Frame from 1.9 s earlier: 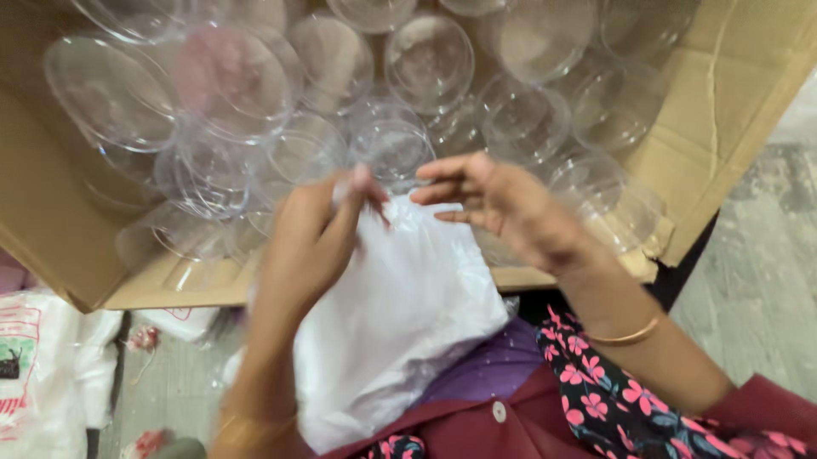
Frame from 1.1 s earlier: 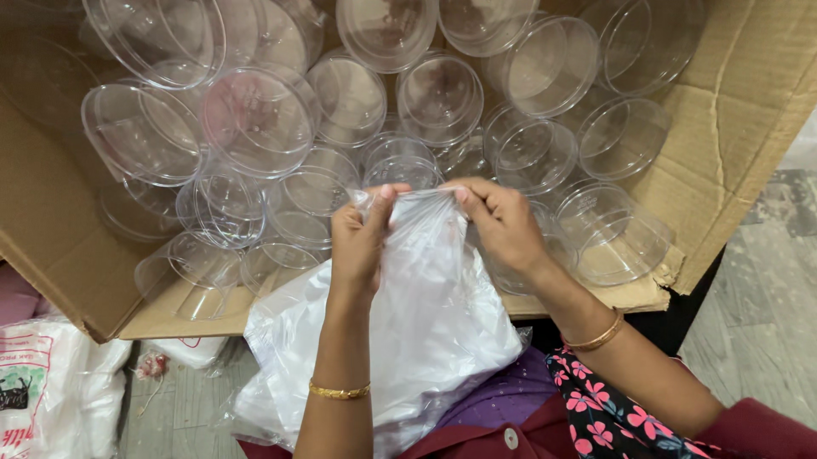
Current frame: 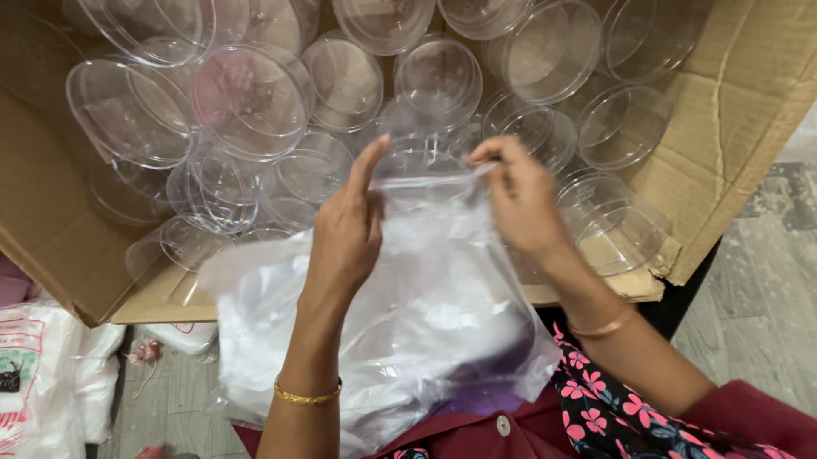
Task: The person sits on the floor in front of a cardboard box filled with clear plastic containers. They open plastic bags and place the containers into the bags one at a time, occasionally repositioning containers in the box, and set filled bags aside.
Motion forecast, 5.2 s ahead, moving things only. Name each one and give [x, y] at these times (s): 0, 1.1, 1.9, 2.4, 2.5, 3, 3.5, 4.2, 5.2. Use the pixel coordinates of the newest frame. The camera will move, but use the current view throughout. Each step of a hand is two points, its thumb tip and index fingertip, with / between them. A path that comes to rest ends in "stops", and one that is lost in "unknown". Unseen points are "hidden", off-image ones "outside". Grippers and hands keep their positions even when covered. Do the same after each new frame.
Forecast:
bunch of thin plastic bags: [351, 325] [454, 313] [441, 317] [410, 293] [461, 311] [460, 303] [461, 313] [445, 348] [460, 370]
thin clear plastic bag: [447, 287] [545, 240] [527, 269] [485, 317] [596, 281] outside outside hidden hidden
clear round plastic container: [421, 159] [546, 180] [514, 242] [494, 330] [590, 301] outside hidden hidden hidden
thin clear plastic bag: hidden hidden hidden hidden hidden hidden hidden [498, 322] [516, 340]
clear round plastic container: [527, 228] [527, 228] [527, 228] [527, 228] [527, 228] [527, 228] [527, 228] [527, 228] [529, 256]
left hand: [374, 197]/[380, 131] [464, 191]/[460, 162] [474, 202]/[475, 202] [526, 187]/[521, 181] [506, 200]/[497, 177] [474, 207]/[485, 210] [481, 216]/[475, 211] [461, 273]/[453, 288] [478, 263]/[479, 245]
right hand: [490, 167]/[475, 159] [612, 206]/[610, 154] [549, 199]/[547, 207] [567, 278]/[501, 260] [702, 245]/[614, 211] outside/[815, 55] [495, 256]/[491, 236] [571, 293]/[563, 320] [576, 292]/[571, 240]

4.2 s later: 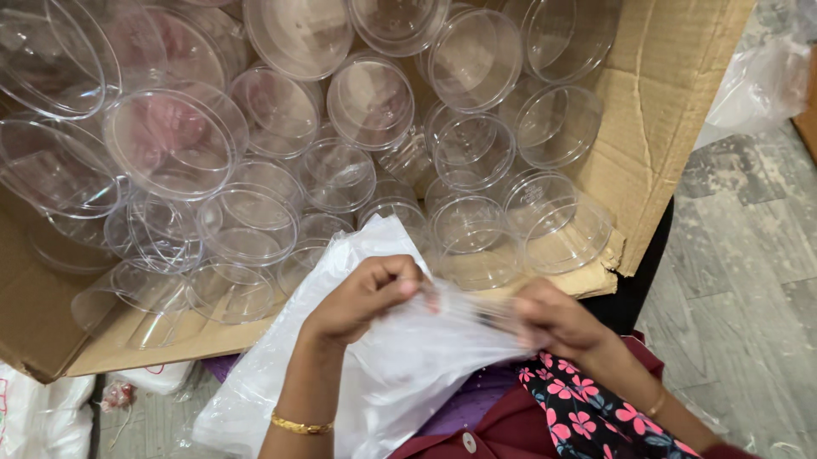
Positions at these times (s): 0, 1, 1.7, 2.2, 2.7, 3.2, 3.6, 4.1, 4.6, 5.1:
bunch of thin plastic bags: [408, 363] [419, 386] [386, 380] [407, 363] [427, 348] [447, 332] [451, 327] [447, 326] [436, 345] [435, 372]
thin clear plastic bag: [460, 331] [478, 347] [434, 329] [434, 338] [401, 379] [769, 86] [762, 51] [738, 99] hidden hidden
clear round plastic container: [475, 240] [481, 264] [423, 278] [451, 309] [384, 421] hidden hidden hidden hidden hidden
left hand: [415, 287]/[411, 302] [429, 277]/[429, 257] [364, 266]/[364, 273] [381, 248]/[378, 248] [430, 244]/[422, 242] [426, 244]/[425, 226] [428, 234]/[435, 219] [425, 231]/[434, 217] [403, 245]/[422, 255] [404, 255]/[414, 277]
right hand: [529, 294]/[525, 321] [536, 292]/[525, 241] [455, 239]/[447, 242] [472, 255]/[443, 262] [474, 365]/[399, 370] outside [733, 0]/outside [458, 239]/[449, 239] [495, 254]/[489, 268] [558, 268]/[535, 293]

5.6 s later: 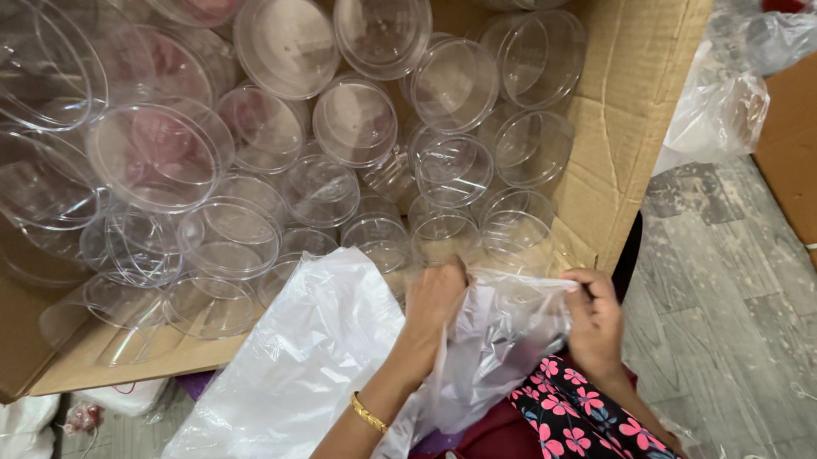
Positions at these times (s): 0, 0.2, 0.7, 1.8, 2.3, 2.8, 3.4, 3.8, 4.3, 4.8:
bunch of thin plastic bags: [447, 370] [446, 371] [407, 402] [391, 394] [409, 366] [367, 404] [376, 367] [387, 366] [374, 394] [363, 374]
thin clear plastic bag: [498, 331] [494, 333] [460, 347] [492, 339] [517, 320] [723, 103] [705, 118] hidden hidden hidden
clear round plastic container: [517, 252] [515, 257] [454, 296] [460, 293] [521, 333] [705, 102] hidden hidden hidden hidden
thin clear plastic bag: hidden hidden hidden hidden hidden hidden hidden hidden [410, 334] [439, 278]
left hand: [463, 274]/[455, 275] [459, 277]/[458, 272] [411, 287]/[418, 265] [413, 240]/[409, 242] [460, 250]/[445, 243] [367, 346]/[358, 349] [338, 255]/[370, 249] [379, 294]/[389, 282] [339, 298]/[353, 306] [353, 238]/[347, 251]
right hand: [569, 287]/[565, 277] [569, 293]/[563, 263] [516, 304]/[502, 270] [501, 274]/[484, 251] [601, 253]/[536, 261] [740, 23]/[714, 22] [400, 299]/[388, 258] [428, 268]/[416, 268] [443, 289]/[435, 312] [422, 247]/[399, 235]

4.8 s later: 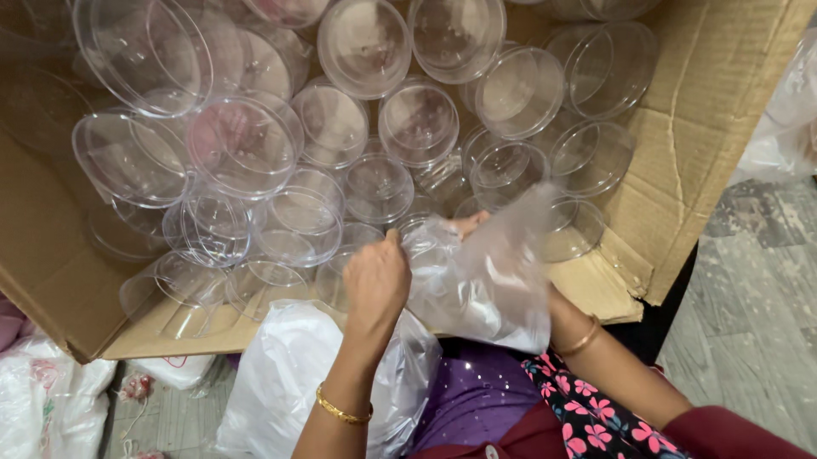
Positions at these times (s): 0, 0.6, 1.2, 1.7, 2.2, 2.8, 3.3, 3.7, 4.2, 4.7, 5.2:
bunch of thin plastic bags: [402, 370] [418, 401] [428, 397] [419, 408] [425, 366] [461, 351] [451, 339] [445, 346] [439, 350] [429, 366] [370, 391]
thin clear plastic bag: [485, 280] [512, 277] [488, 269] [484, 312] [495, 356] [800, 113] [787, 126] hidden hidden hidden hidden
clear round plastic container: [428, 252] [462, 294] [486, 318] [494, 349] [495, 387] [797, 106] hidden hidden hidden hidden hidden
left hand: [400, 236]/[392, 248] [431, 284]/[431, 296] [434, 277]/[442, 271] [442, 317]/[440, 301] [476, 253]/[472, 241] [451, 281]/[438, 252] [459, 263]/[465, 232] [446, 259]/[449, 233] [440, 252]/[447, 246] [426, 276]/[435, 286] [334, 317]/[325, 322]
right hand: [467, 249]/[445, 236] [530, 298]/[515, 275] [528, 264]/[519, 251] [498, 314]/[487, 296] [565, 281]/[507, 286] [809, 76]/[769, 63] [492, 259]/[479, 229] [481, 278]/[472, 272] [478, 266]/[472, 266] [480, 262]/[475, 282] [430, 274]/[424, 270]

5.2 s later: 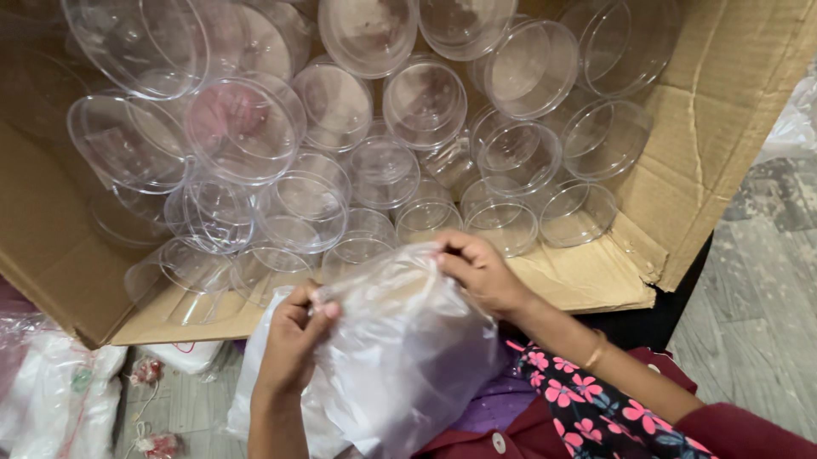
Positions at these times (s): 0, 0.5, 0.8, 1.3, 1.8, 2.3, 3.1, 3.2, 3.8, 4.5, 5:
bunch of thin plastic bags: [377, 376] [389, 366] [408, 366] [408, 372] [468, 373] [503, 359] hidden hidden hidden hidden hidden
thin clear plastic bag: [402, 331] [406, 336] [465, 347] [478, 340] [514, 290] [615, 342] [816, 109] [816, 109] hidden hidden hidden
clear round plastic container: [357, 255] [362, 263] [441, 273] [452, 295] [481, 302] [602, 328] hidden hidden hidden hidden hidden
thin clear plastic bag: hidden hidden hidden hidden hidden hidden [523, 324] [524, 321] [511, 304] [428, 334] [486, 342]
clear round plastic container: hidden hidden hidden [361, 255] [361, 255] [361, 255] [361, 255] [361, 255] [361, 255] [361, 265] [444, 276]
left hand: [340, 303]/[331, 308] [335, 288]/[331, 294] [391, 293]/[389, 300] [394, 279]/[399, 275] [429, 288]/[423, 296] [528, 238]/[515, 236] [489, 225]/[507, 217] [489, 219]/[506, 213] [471, 261]/[473, 269] [336, 284]/[321, 270] [393, 273]/[401, 253]
right hand: [436, 260]/[430, 256] [425, 263]/[392, 242] [504, 271]/[470, 237] [492, 263]/[480, 253] [527, 317]/[507, 294] [594, 317]/[562, 293] outside/[812, 99] [723, 169]/[693, 166] [544, 224]/[530, 237] [421, 255]/[400, 234] [502, 288]/[477, 242]

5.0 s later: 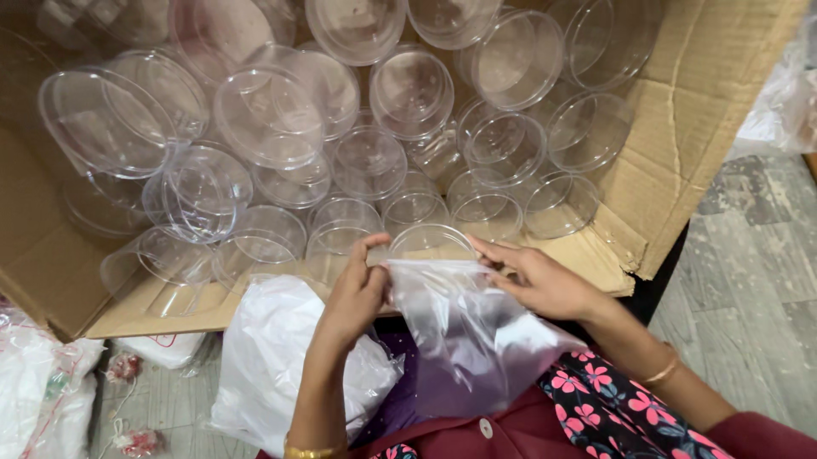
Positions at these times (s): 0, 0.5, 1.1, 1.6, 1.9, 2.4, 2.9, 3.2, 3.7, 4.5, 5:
stack of white plastic bags: [291, 363] [291, 363] [291, 363] [291, 363] [291, 363] [291, 363] [291, 363] [291, 363] [313, 389] [312, 371] [312, 348]
thin clear plastic bag: [472, 331] [487, 302] [487, 337] [515, 303] [532, 319] [798, 108] hidden hidden hidden hidden hidden
clear round plastic container: [431, 265] [454, 288] [469, 318] [504, 299] [523, 303] [800, 114] hidden hidden hidden hidden hidden
clear round plastic container: [268, 117] [268, 117] [268, 117] [268, 117] [268, 117] [268, 117] [268, 117] [268, 117] [419, 241] [451, 234] [451, 234]
left hand: [380, 264]/[389, 243] [406, 246]/[417, 247] [422, 288]/[425, 290] [443, 250]/[438, 247] [486, 218]/[481, 212] [426, 201]/[432, 186] [309, 310]/[318, 294] [310, 312]/[325, 294] [314, 312]/[322, 307] [388, 268]/[387, 252] [399, 253]/[404, 234]
right hand: [488, 278]/[464, 232] [477, 233]/[474, 245] [507, 275]/[497, 271] [493, 289]/[483, 277] [514, 309]/[500, 300] [795, 109]/[798, 90] [712, 82]/[709, 70] [681, 128]/[680, 113] [396, 277]/[400, 210] [404, 301]/[400, 268] [407, 288]/[402, 280]

